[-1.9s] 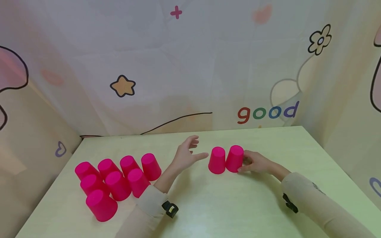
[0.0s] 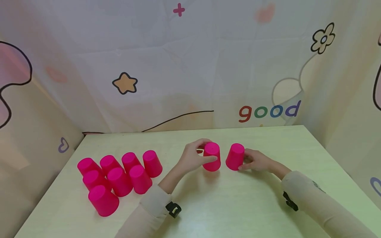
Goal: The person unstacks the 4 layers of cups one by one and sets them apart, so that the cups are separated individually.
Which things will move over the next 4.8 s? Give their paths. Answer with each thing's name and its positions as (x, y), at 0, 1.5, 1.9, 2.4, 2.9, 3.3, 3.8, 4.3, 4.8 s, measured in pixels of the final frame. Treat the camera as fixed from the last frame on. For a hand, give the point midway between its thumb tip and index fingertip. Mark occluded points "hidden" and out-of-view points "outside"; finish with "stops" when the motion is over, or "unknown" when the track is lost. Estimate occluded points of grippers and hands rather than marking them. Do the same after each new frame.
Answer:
pink plastic cup: (212, 157) (179, 176) (163, 183) (141, 193) (130, 201) (129, 201) (128, 200) (128, 200) hidden
pink plastic cup: (235, 157) (235, 157) (235, 157) (235, 157) (235, 157) (235, 157) (231, 156) (205, 155) hidden
left hand: (215, 148) (184, 165) (167, 171) (146, 181) (136, 188) stops
right hand: (237, 159) (237, 158) (237, 158) (237, 159) (236, 158) (235, 150) (230, 148) (204, 147) unknown

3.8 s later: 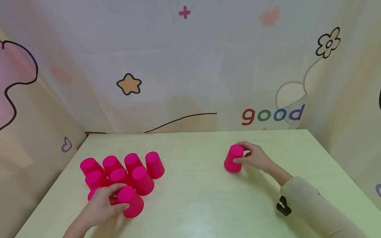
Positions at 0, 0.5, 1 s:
pink plastic cup: (234, 159) (208, 157) hidden
right hand: (233, 150) (207, 149) unknown

